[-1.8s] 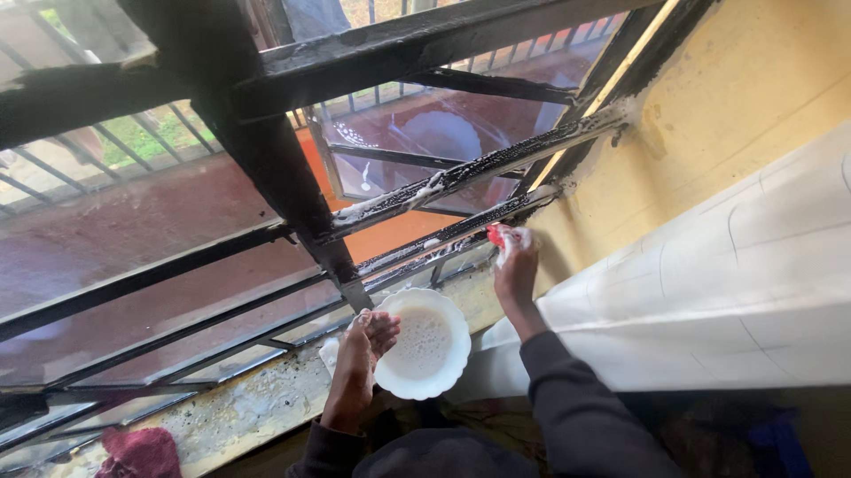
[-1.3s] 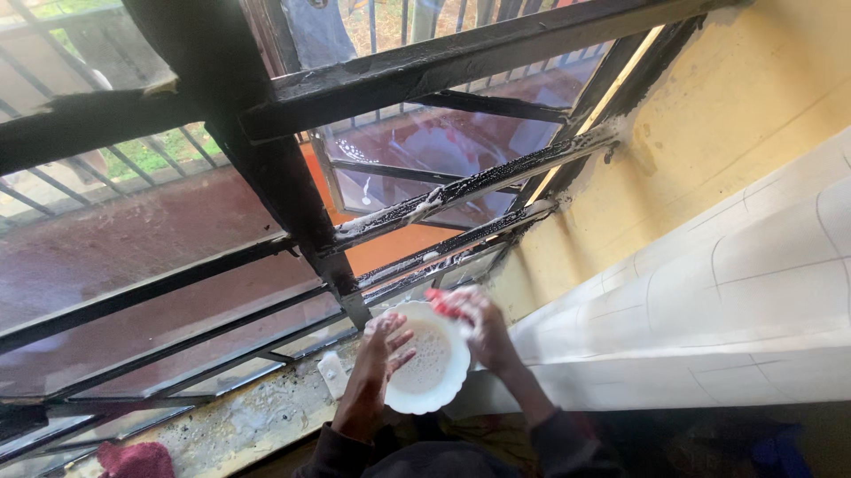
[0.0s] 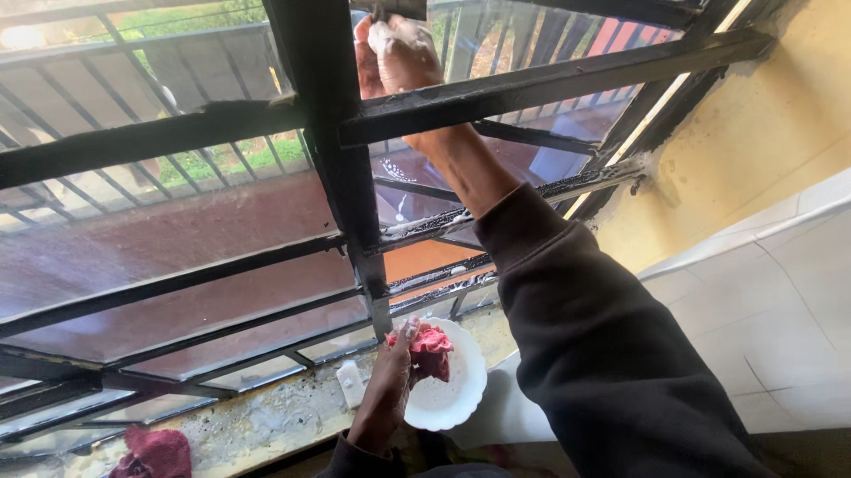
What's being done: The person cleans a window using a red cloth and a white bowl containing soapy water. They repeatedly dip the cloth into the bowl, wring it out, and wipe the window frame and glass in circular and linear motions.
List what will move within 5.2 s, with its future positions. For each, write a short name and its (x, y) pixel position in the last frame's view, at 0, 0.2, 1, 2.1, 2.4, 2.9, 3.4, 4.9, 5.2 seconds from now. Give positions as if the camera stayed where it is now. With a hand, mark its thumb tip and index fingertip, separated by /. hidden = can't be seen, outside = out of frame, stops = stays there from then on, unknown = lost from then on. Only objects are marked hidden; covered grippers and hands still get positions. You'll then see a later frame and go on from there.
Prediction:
soapy red cloth: (427, 351) (426, 351) (429, 353) (435, 341) (431, 340) (445, 285) (544, 191) (600, 186) (572, 199)
black-framed hinged glass window with loop handle: (492, 153) (495, 159) (506, 146) (512, 145) stops
left hand: (410, 321)/(431, 332) (409, 322)/(431, 333) (413, 324)/(437, 340) (422, 314)/(441, 329) (415, 312)/(435, 325) (394, 283)/(451, 280) (424, 299)/(460, 303) (432, 308)/(461, 317) (429, 307)/(464, 315)
right hand: (374, 26)/(362, 29) (367, 44)/(369, 66) (428, 166)/(420, 180) (419, 218)/(422, 212) (444, 234)/(427, 187) (446, 311)/(429, 290) (556, 214)/(554, 189) (606, 187)/(624, 177) (580, 186)/(560, 191)

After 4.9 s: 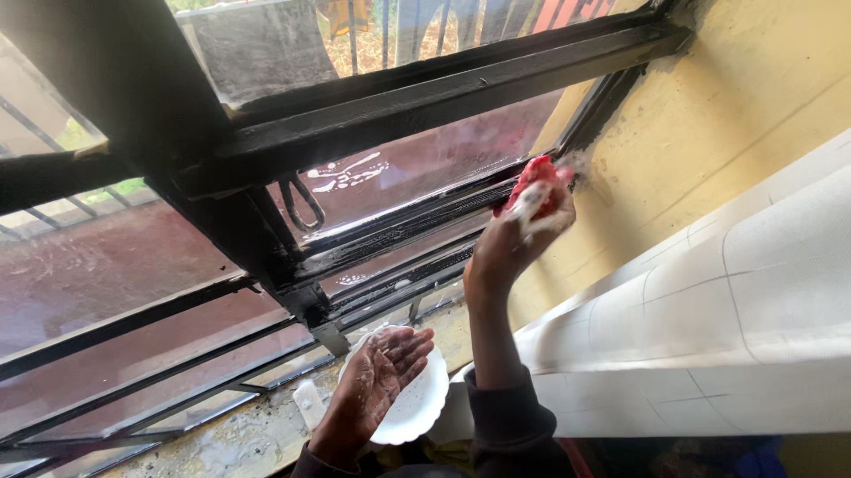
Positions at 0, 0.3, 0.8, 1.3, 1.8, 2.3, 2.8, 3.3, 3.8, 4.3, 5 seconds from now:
soapy red cloth: (535, 185) (511, 196) (549, 178) (427, 226) (499, 197) (343, 266) (398, 199) (454, 186) (387, 202) (341, 208) (379, 217)
left hand: (377, 331)/(411, 333) (372, 331)/(413, 332) (392, 336)/(422, 339) (383, 340)/(412, 341) (375, 338)/(409, 338) (391, 349)/(415, 336) (380, 342)/(382, 325) (403, 351)/(385, 305) (404, 342)/(389, 320) (414, 340)/(395, 302) (409, 352)/(387, 300)
right hand: (539, 187)/(560, 172) (516, 184)/(499, 187) (558, 163)/(538, 181) (415, 231)/(424, 219) (496, 181)/(494, 173) (353, 262)/(355, 239) (378, 210)/(399, 197) (463, 192)/(472, 174) (348, 237)/(357, 209) (300, 254)/(301, 239) (352, 246)/(374, 212)

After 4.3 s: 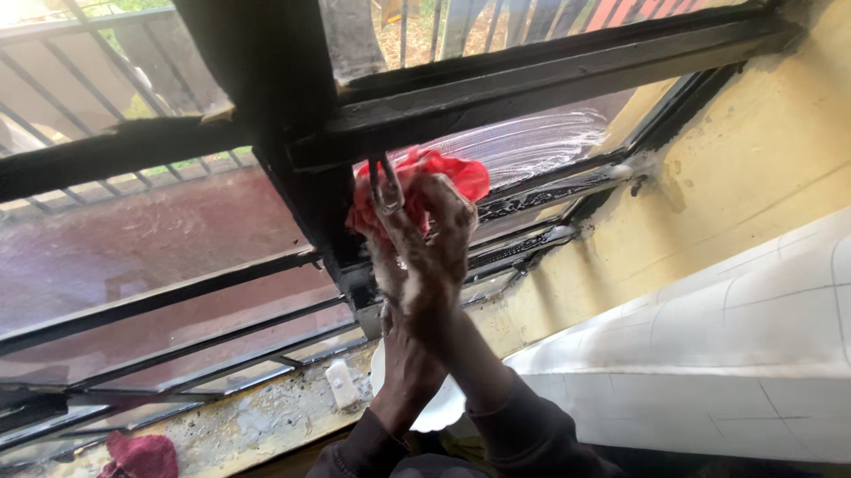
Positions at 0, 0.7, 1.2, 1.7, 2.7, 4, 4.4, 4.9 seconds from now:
soapy red cloth: (420, 186) (453, 199) (613, 125) (585, 118) (396, 219) (404, 185) (597, 157) (427, 206)
left hand: (455, 328)/(442, 288) (447, 339)/(432, 285) (444, 323)/(440, 272) (445, 323)/(440, 273) (451, 324)/(446, 316) (460, 325)/(433, 285) (443, 323)/(445, 271) (440, 320)/(418, 274)
right hand: (372, 227)/(382, 211) (420, 225)/(451, 193) (599, 127)/(653, 93) (550, 134)/(588, 101) (380, 271)/(394, 234) (387, 221)/(386, 193) (582, 178)/(605, 142) (430, 232)/(446, 204)

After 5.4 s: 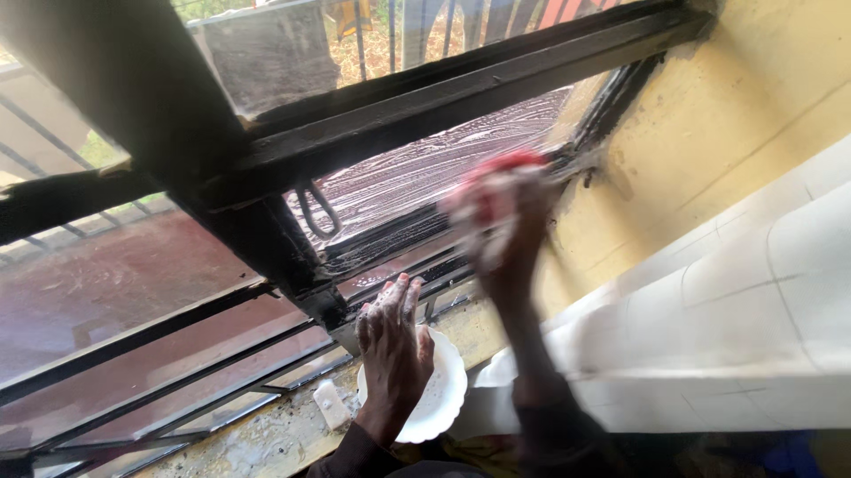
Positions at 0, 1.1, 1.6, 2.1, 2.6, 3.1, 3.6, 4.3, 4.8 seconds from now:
soapy red cloth: (497, 182) (468, 225) (490, 225) (433, 259) (397, 276) (503, 234) (406, 281) (370, 288) (408, 269)
left hand: (421, 337)/(410, 289) (429, 339)/(400, 291) (422, 344)/(410, 296) (419, 340)/(406, 301) (420, 346)/(411, 309) (419, 339)/(404, 297) (366, 358)/(371, 333) (357, 394)/(360, 361) (360, 386)/(368, 354)
right hand: (482, 198)/(487, 186) (471, 235)/(481, 228) (482, 241)/(504, 217) (441, 269)/(412, 258) (383, 296)/(404, 271) (490, 245)/(507, 236) (405, 301)/(408, 278) (351, 297)/(355, 281) (385, 286)/(390, 268)

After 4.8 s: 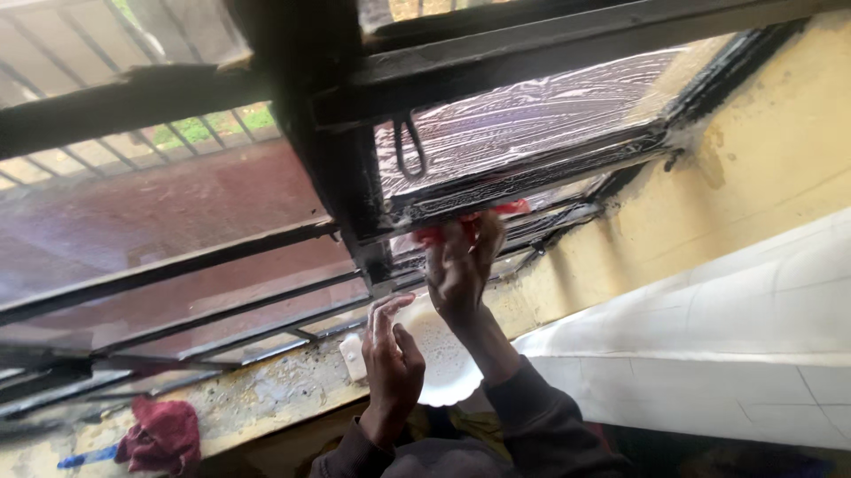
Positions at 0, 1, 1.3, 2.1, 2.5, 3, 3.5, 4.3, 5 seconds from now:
soapy red cloth: (465, 223) (605, 190) (597, 190) (568, 202) (548, 211) (480, 240) (499, 217) (497, 221) (459, 320)
left hand: (397, 332)/(409, 302) (420, 314)/(430, 290) (428, 314)/(438, 291) (434, 312)/(439, 276) (435, 310)/(437, 273) (438, 309)/(437, 272) (441, 317)/(431, 272) (437, 318)/(429, 275) (442, 317)/(433, 311)
right hand: (438, 238)/(449, 219) (570, 193)/(598, 171) (581, 192)/(595, 177) (536, 211)/(552, 191) (536, 207)/(558, 183) (472, 240)/(476, 221) (426, 248)/(476, 217) (481, 216)/(488, 220) (474, 320)/(463, 303)

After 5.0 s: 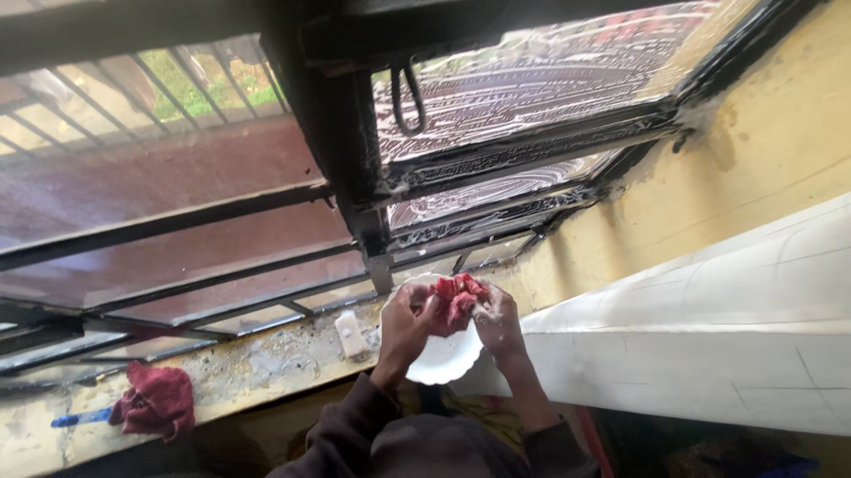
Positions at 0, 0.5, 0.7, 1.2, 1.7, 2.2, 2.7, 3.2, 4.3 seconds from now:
soapy red cloth: (453, 300) (425, 312) (423, 326) (422, 311) (439, 315) (432, 308) (439, 316) (430, 311) (435, 305)
left hand: (437, 296)/(428, 290) (415, 331)/(407, 324) (411, 324)/(416, 328) (412, 308)/(420, 305) (442, 324)/(442, 314) (430, 322)/(427, 322) (426, 328)/(420, 316) (425, 331)/(415, 323) (414, 314)/(425, 310)
right hand: (469, 301)/(459, 284) (437, 353)/(433, 338) (431, 351)/(425, 340) (432, 313)/(430, 309) (429, 326)/(422, 314) (432, 316)/(431, 303) (440, 308)/(433, 305) (431, 291)/(421, 307) (432, 314)/(436, 291)

